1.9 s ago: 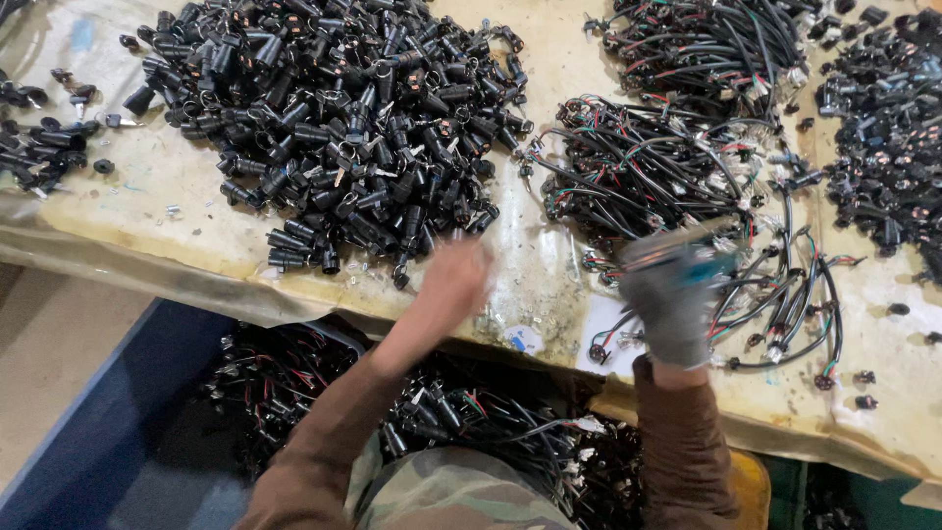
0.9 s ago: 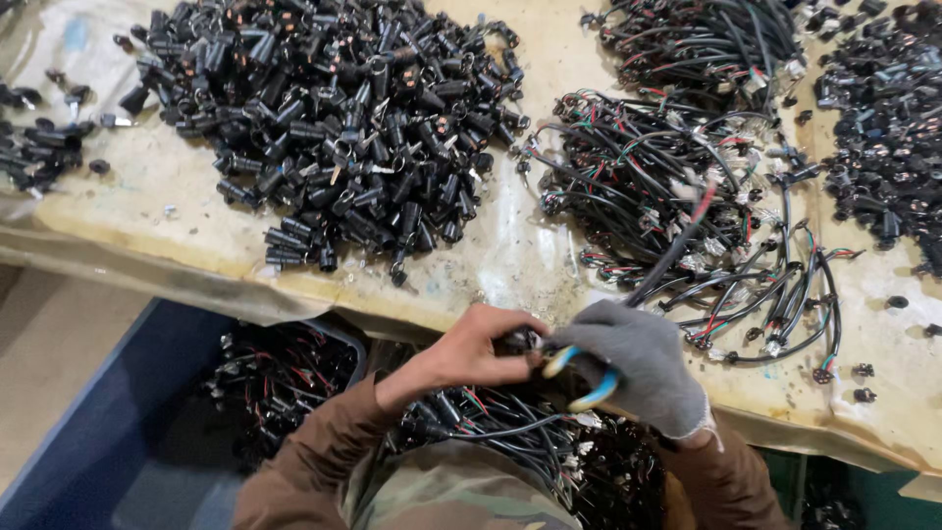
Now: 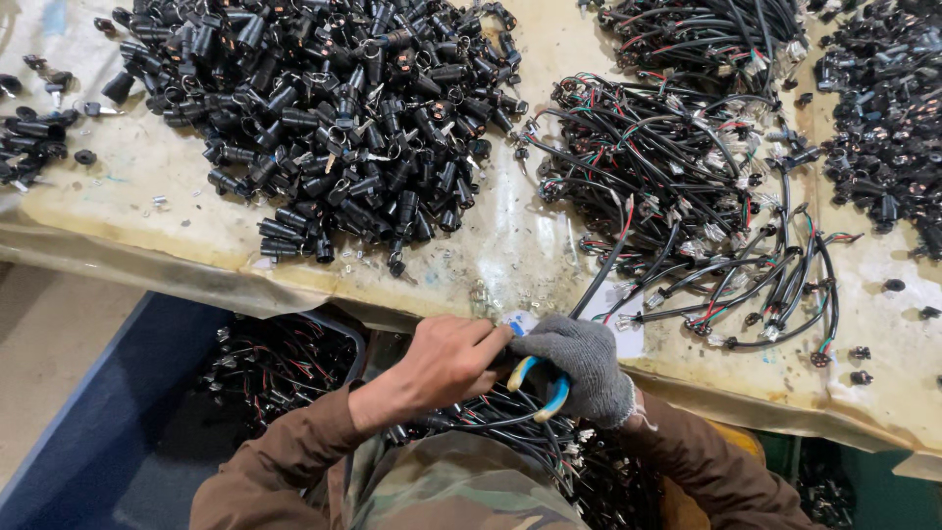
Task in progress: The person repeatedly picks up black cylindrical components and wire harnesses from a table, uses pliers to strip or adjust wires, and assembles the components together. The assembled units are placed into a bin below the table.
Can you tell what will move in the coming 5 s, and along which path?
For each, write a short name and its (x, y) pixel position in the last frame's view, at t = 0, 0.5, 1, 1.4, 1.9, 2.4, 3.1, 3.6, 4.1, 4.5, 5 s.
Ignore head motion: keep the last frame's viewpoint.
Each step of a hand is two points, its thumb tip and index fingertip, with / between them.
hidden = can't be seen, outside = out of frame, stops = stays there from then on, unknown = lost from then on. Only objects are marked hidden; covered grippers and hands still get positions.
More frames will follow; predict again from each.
blue and yellow handled pliers: (539, 386) (549, 367) (533, 363) (613, 223) (779, 160) (534, 248) (547, 251) (655, 192) (516, 370) (517, 385) (557, 344)
black key switch cylinder: (500, 362) (508, 347) (502, 358) (456, 394) hidden hidden hidden hidden hidden hidden hidden
black wire harness: (605, 269) (609, 279) (602, 303) (514, 416) hidden hidden hidden hidden hidden hidden hidden
black key switch cylinder: hidden hidden hidden hidden (424, 203) (428, 215) (468, 311) (468, 299) (485, 340) (490, 359) (503, 351)
black wire harness: hidden hidden hidden hidden hidden hidden (533, 268) (552, 229) (541, 240) (558, 274) (560, 334)
left hand: (490, 372)/(506, 332) (509, 361)/(501, 332) (500, 376)/(508, 347) (450, 421)/(486, 408) (470, 228)/(454, 209) (445, 218)/(430, 206) (470, 299)/(479, 308) (486, 309)/(489, 293) (492, 351)/(505, 323) (491, 376)/(496, 348) (484, 369)/(508, 338)
right hand: (527, 384)/(518, 345) (536, 365)/(533, 332) (530, 378)/(528, 357) (603, 231)/(628, 237) (734, 148)/(727, 142) (524, 257)/(520, 235) (537, 256)/(547, 249) (597, 193)/(592, 194) (526, 357)/(501, 325) (516, 401)/(509, 354) (540, 352)/(531, 310)

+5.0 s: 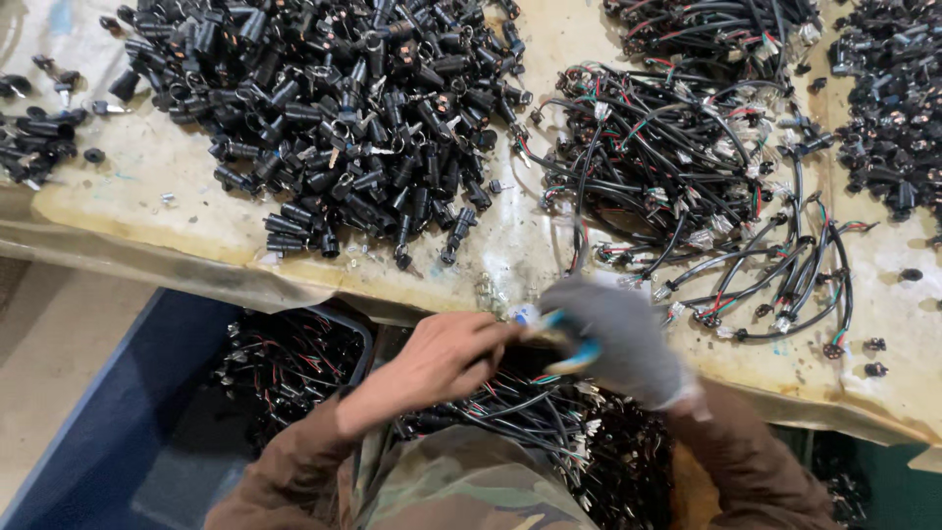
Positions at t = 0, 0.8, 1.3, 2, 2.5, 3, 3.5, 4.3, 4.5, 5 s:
blue and yellow handled pliers: (564, 342) (539, 293) (548, 293) (547, 373) (639, 371) (632, 366) (627, 368) (543, 292) (582, 288) (564, 286)
black key switch cylinder: (461, 228) (473, 214) (508, 308) (508, 383) (528, 424) (468, 418) hidden hidden hidden hidden
black wire harness: (581, 184) (588, 212) (591, 213) (525, 288) (541, 328) (537, 398) (516, 412) hidden hidden hidden
black key switch cylinder: hidden hidden hidden hidden hidden hidden hidden (490, 244) (497, 267) (511, 320)
left hand: (491, 366)/(515, 335) (484, 229)/(472, 211) (509, 313)/(518, 311) (523, 403)/(519, 375) (545, 440)/(547, 408) (484, 439)/(496, 428) (458, 429)/(469, 405) (489, 258)/(492, 232) (511, 280)/(492, 253) (509, 321)/(520, 321)
right hand: (546, 349)/(538, 308) (551, 308)/(532, 276) (548, 300)/(552, 284) (524, 379)/(525, 358) (638, 388)/(605, 398) (590, 371)/(606, 352) (622, 367)/(625, 345) (537, 299)/(549, 279) (556, 282)/(565, 265) (565, 299)/(568, 274)

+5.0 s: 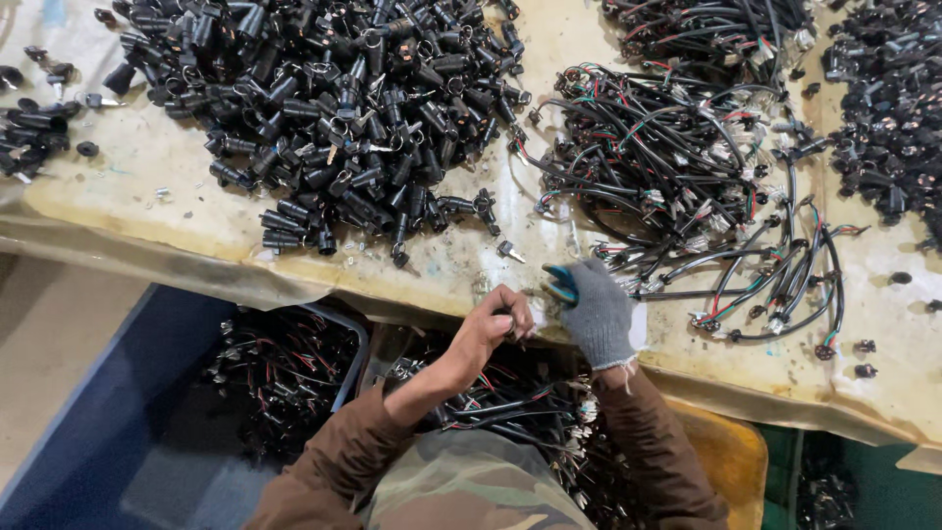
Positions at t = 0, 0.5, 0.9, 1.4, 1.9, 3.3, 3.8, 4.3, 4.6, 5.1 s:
blue and yellow handled pliers: (559, 284) (609, 327) (558, 362) (656, 398) (621, 287) (563, 296) (591, 301) (565, 366) (660, 365) (631, 349)
black key switch cylinder: (508, 318) (509, 349) (502, 366) (534, 438) (467, 432) hidden hidden hidden hidden hidden
black wire harness: (618, 262) (606, 273) (491, 299) (568, 332) (551, 413) hidden hidden hidden hidden hidden
black key switch cylinder: (456, 205) (456, 205) (456, 205) (456, 205) (456, 205) (516, 303) (512, 343) (517, 368) (539, 408) (524, 418)
black wire harness: hidden hidden hidden hidden hidden (599, 235) (592, 236) (544, 346) (548, 372) (554, 416)
left hand: (506, 319)/(516, 319) (535, 366)/(537, 344) (516, 390)/(510, 362) (551, 459)/(555, 426) (481, 464)/(497, 447) (510, 301)/(531, 299) (539, 364)/(536, 342) (538, 389)/(520, 368) (557, 422)/(548, 394) (535, 443)/(539, 422)
right hand: (561, 297)/(564, 272) (558, 322)/(571, 316) (517, 359)/(530, 349) (670, 426)/(618, 424) (584, 277)/(610, 300) (562, 306)/(565, 284) (564, 299)/(571, 291) (530, 349)/(545, 338) (674, 388)/(634, 387) (602, 370)/(587, 376)

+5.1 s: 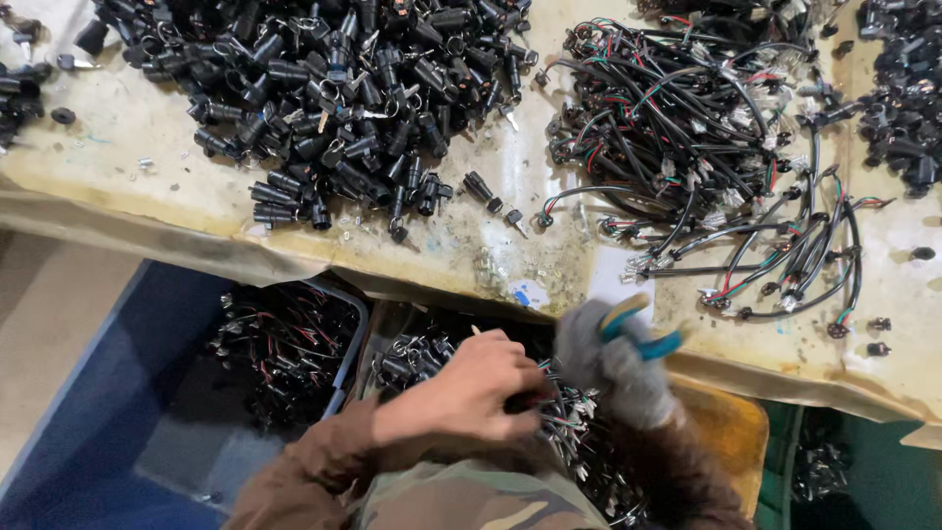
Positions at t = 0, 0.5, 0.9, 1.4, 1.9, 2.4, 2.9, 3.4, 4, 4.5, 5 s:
blue and yellow handled pliers: (639, 328) (544, 251) (542, 260) (651, 360) (580, 370) (590, 357) (652, 394) (617, 130) (580, 260) (547, 265) (577, 261)
black wire harness: (555, 395) (522, 378) hidden hidden hidden hidden hidden hidden hidden hidden hidden
black key switch cylinder: (481, 191) (481, 191) (492, 184) (492, 287) (516, 351) (515, 354) (532, 396) (463, 371) hidden hidden hidden
black wire harness: hidden hidden (626, 224) (625, 255) (562, 276) (555, 277) (551, 302) (523, 380) hidden hidden hidden
black key switch cylinder: hidden hidden hidden (430, 191) (430, 191) (430, 191) (430, 191) (430, 191) (431, 190) (475, 214) (505, 296)
left hand: (534, 420)/(538, 398) (464, 385)/(492, 363) (478, 199)/(484, 178) (476, 274)/(505, 291) (530, 368)/(540, 347) (524, 377)/(519, 355) (557, 420)/(554, 394) (456, 419)/(487, 388) (442, 207)/(427, 196) (496, 238)/(480, 211) (505, 289)/(520, 302)
right hand: (608, 351)/(591, 355) (537, 257)/(550, 241) (545, 269)/(551, 256) (585, 320)/(609, 315) (559, 367)/(556, 342) (529, 362)/(554, 349) (597, 386)/(593, 405) (601, 127)/(627, 145) (567, 285)/(558, 289) (553, 286)/(555, 246) (551, 265)/(555, 254)

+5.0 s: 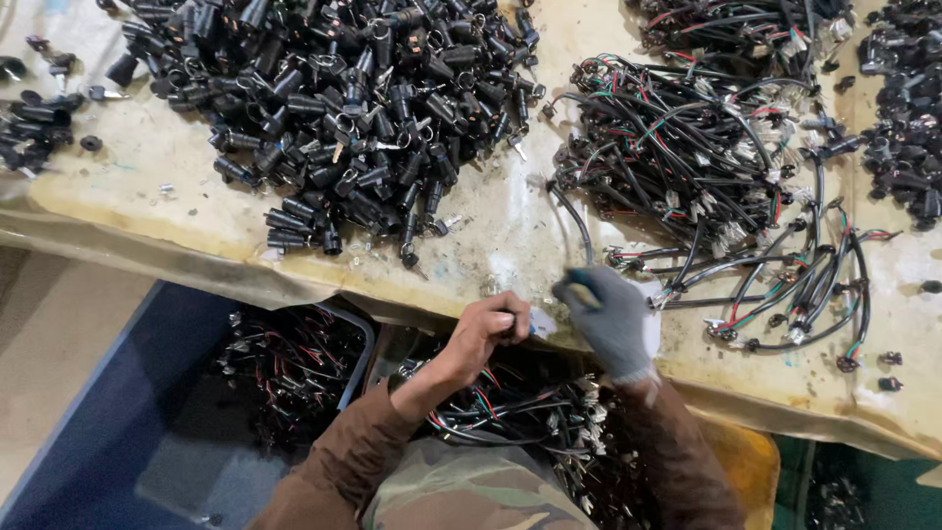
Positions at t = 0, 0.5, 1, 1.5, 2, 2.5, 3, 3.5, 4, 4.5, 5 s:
blue and yellow handled pliers: (580, 289) (558, 388) (666, 412) (639, 381) (798, 245) (560, 291) (591, 323) (565, 340) (549, 388) (526, 392) (617, 248)
black key switch cylinder: (508, 324) (516, 395) (531, 409) (534, 410) (463, 380) hidden hidden hidden hidden hidden hidden
black wire harness: (578, 227) (496, 309) (510, 329) (516, 327) (517, 407) hidden hidden hidden hidden hidden hidden
black key switch cylinder: hidden hidden hidden hidden hidden (476, 232) (517, 331) (514, 344) (512, 370) (509, 385) (468, 397)
black wire harness: hidden hidden hidden hidden hidden (652, 246) (645, 252) (583, 273) (592, 277) (589, 297) (525, 402)
left hand: (509, 316)/(524, 328) (525, 421)/(521, 392) (541, 425)/(543, 399) (539, 433)/(539, 403) (471, 388)/(490, 360) (488, 245)/(480, 218) (520, 338)/(537, 334) (525, 363)/(523, 331) (523, 388)/(511, 368) (509, 400)/(532, 365) (452, 442)/(496, 405)
right hand: (555, 292)/(559, 281) (537, 411)/(541, 378) (631, 433)/(607, 411) (606, 358)/(589, 387) (770, 217)/(757, 224) (541, 295)/(559, 280) (562, 327)/(568, 308) (525, 340)/(531, 324) (541, 403)/(532, 359) (528, 405)/(528, 372) (604, 250)/(620, 243)

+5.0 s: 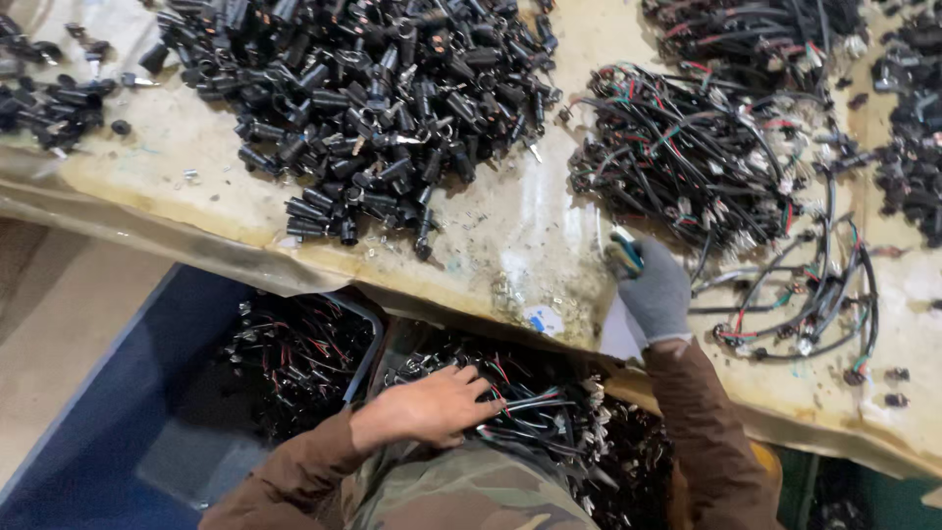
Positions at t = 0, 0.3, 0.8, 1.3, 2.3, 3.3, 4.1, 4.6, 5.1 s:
blue and yellow handled pliers: (626, 253) (661, 283) (556, 293) (561, 297) (662, 402) (804, 258) (670, 270) (569, 278) (579, 275)
black key switch cylinder: (424, 227) (423, 226) (452, 257) (526, 320) (551, 430) (474, 390) hidden hidden hidden
black wire harness: hidden hidden (642, 266) (644, 270) (569, 325) (524, 407) hidden hidden hidden
black key switch cylinder: hidden hidden hidden hidden hidden hidden (420, 229) (414, 198) (487, 254)
left hand: (457, 439)/(502, 404) (443, 234)/(426, 225) (467, 269)/(453, 237) (535, 344)/(545, 320) (560, 451)/(560, 425) (466, 440)/(492, 401) (432, 229)/(412, 215) (455, 211)/(431, 201) (517, 256)/(490, 234)
right hand: (612, 255)/(629, 248) (625, 268)/(626, 271) (553, 303)/(559, 276) (558, 302)/(572, 288) (671, 429)/(622, 422) (777, 259)/(812, 280) (862, 193)/(874, 193) (575, 292)/(573, 269) (574, 283)/(589, 272)

